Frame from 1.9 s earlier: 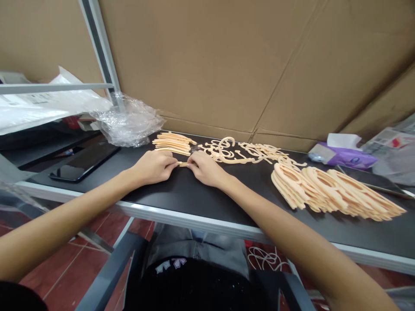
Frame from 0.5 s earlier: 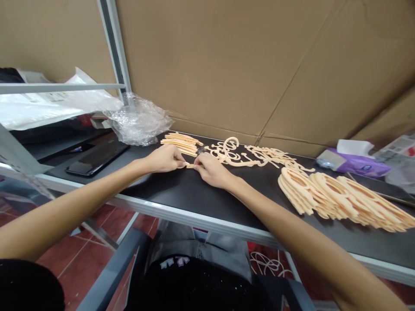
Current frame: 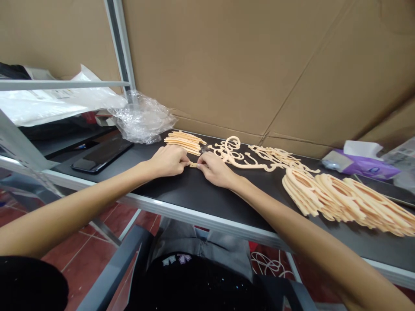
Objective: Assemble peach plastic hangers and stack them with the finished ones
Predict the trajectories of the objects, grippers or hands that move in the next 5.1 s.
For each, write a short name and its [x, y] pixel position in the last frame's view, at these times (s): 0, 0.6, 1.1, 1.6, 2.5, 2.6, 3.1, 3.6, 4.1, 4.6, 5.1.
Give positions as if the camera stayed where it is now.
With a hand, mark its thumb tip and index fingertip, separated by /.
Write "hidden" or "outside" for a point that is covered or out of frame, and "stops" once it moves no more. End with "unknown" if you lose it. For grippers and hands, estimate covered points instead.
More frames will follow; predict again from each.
peach folding plastic hanger: [228, 152] [228, 153] [228, 149] [229, 153] [233, 157] [234, 156] [232, 160] [222, 140] [212, 155] [206, 168] [204, 168]
left hand: [186, 163]/[183, 168] [189, 166]/[178, 172] [187, 164]/[179, 172] [185, 164]/[184, 170] [186, 163]/[185, 165] [188, 164]/[186, 165] [187, 161]/[186, 160] [178, 151]/[177, 150] [171, 161]/[168, 163] [164, 170]/[163, 170] [163, 172]/[162, 173]
right hand: [198, 165]/[199, 168] [198, 165]/[199, 169] [198, 164]/[199, 168] [197, 164]/[199, 168] [198, 162]/[194, 165] [198, 162]/[194, 165] [196, 163]/[192, 164] [228, 138]/[223, 142] [244, 182]/[241, 181] [245, 190]/[243, 189] [249, 193]/[245, 195]

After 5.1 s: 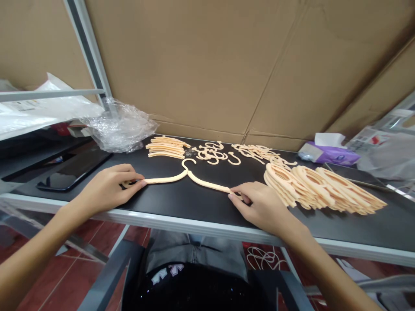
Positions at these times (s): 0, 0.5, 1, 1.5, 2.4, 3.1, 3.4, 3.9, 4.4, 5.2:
peach folding plastic hanger: [188, 173] [188, 171] [188, 172] [188, 172] [188, 172] [186, 172] [188, 175] [190, 179] [193, 186] [194, 186]
left hand: [145, 182]/[145, 183] [142, 181]/[143, 179] [145, 221]/[147, 190] [146, 218]/[146, 191] [147, 221]/[148, 193] [156, 199]/[154, 181] [156, 198]/[154, 180] [155, 199]/[154, 181] [156, 199]/[157, 183] [176, 190]/[175, 177]
right hand: [233, 194]/[230, 196] [237, 192]/[235, 195] [237, 239]/[246, 204] [237, 234]/[247, 205] [226, 203]/[232, 190] [226, 202]/[231, 190] [227, 201]/[231, 196] [228, 201]/[230, 199] [232, 203]/[224, 200] [231, 204]/[223, 201]

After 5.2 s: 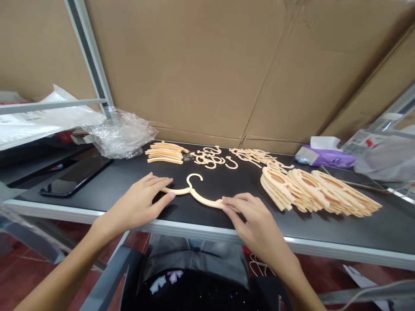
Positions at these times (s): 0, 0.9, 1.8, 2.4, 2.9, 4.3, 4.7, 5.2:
peach folding plastic hanger: [191, 190] [191, 191] [194, 190] [186, 182] [185, 179] [190, 184] [195, 179] [200, 175]
left hand: [174, 194]/[173, 182] [175, 180]/[175, 186] [185, 199]/[194, 173] [178, 183]/[174, 182] [181, 177]/[176, 179] [188, 185]/[187, 174] [187, 180]/[189, 175] [188, 186]/[195, 187]
right hand: [227, 208]/[220, 205] [211, 227]/[207, 228] [207, 169]/[193, 166] [210, 174]/[202, 175] [212, 182]/[198, 178] [200, 183]/[194, 179] [201, 178]/[199, 175] [199, 185]/[201, 170]

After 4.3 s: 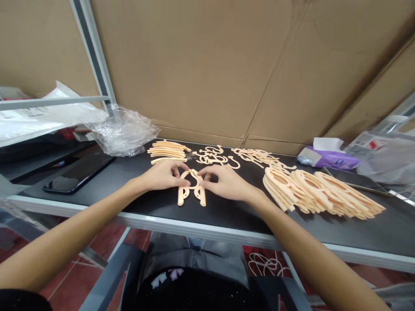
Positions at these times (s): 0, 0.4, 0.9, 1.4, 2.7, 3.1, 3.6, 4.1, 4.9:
peach folding plastic hanger: [192, 183] [197, 178] [202, 174] [221, 170] [282, 180] [282, 183] stops
curved peach hanger arm: [168, 159] [168, 159] [168, 159] [168, 159] [168, 159] [168, 159] [170, 159] [180, 165] [184, 171]
left hand: [191, 184]/[189, 173] [189, 179]/[191, 174] [190, 185]/[197, 186] [189, 185]/[196, 186] [190, 186]/[195, 186] [189, 183]/[194, 183] [172, 165]/[173, 161] [180, 166]/[180, 167] [188, 171]/[187, 169]
right hand: [202, 182]/[196, 178] [203, 177]/[201, 174] [201, 184]/[203, 169] [223, 178]/[224, 157] [270, 181]/[271, 172] [222, 162]/[220, 160] [214, 167]/[215, 170] [217, 155]/[216, 160] [219, 155]/[217, 158]

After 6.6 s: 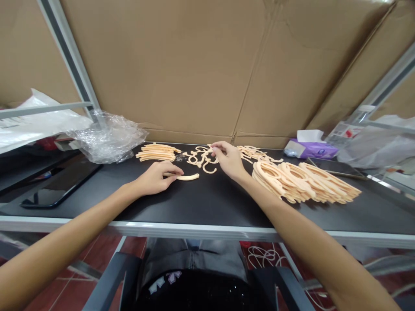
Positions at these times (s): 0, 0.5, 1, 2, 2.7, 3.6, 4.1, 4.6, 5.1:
curved peach hanger arm: [184, 178] [186, 183] [180, 189] [194, 169] [194, 175] [197, 176] [197, 174] [197, 174] [202, 171]
peach plastic hanger hook: [206, 157] [196, 163] [185, 152] [178, 149] [169, 176] [174, 179] [177, 178] [178, 179] [182, 182]
left hand: [178, 176]/[183, 176] [184, 182]/[185, 178] [180, 168]/[180, 169] [177, 163]/[176, 161] [180, 175]/[181, 173] [181, 176]/[184, 176] [179, 175]/[184, 175] [179, 176]/[184, 177] [179, 178]/[187, 179]
right hand: [214, 149]/[210, 148] [203, 155]/[200, 155] [199, 154]/[194, 153] [193, 170]/[187, 171] [196, 175]/[190, 177] [195, 174]/[194, 177] [193, 174]/[193, 177] [192, 174]/[193, 177] [195, 169]/[198, 175]

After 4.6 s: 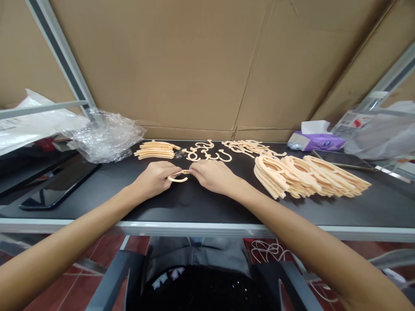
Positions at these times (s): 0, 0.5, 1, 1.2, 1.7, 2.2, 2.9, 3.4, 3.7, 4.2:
peach plastic hanger hook: [177, 177] [181, 179] [181, 179] [181, 178] [181, 179] [182, 183] [181, 185] [180, 182] [183, 180] [172, 168]
left hand: [178, 174]/[183, 174] [178, 176]/[186, 176] [177, 174]/[184, 176] [177, 174]/[184, 175] [174, 175]/[183, 178] [174, 178]/[182, 181] [178, 178]/[183, 179] [180, 176]/[180, 180] [178, 174]/[176, 180] [181, 172]/[182, 172]

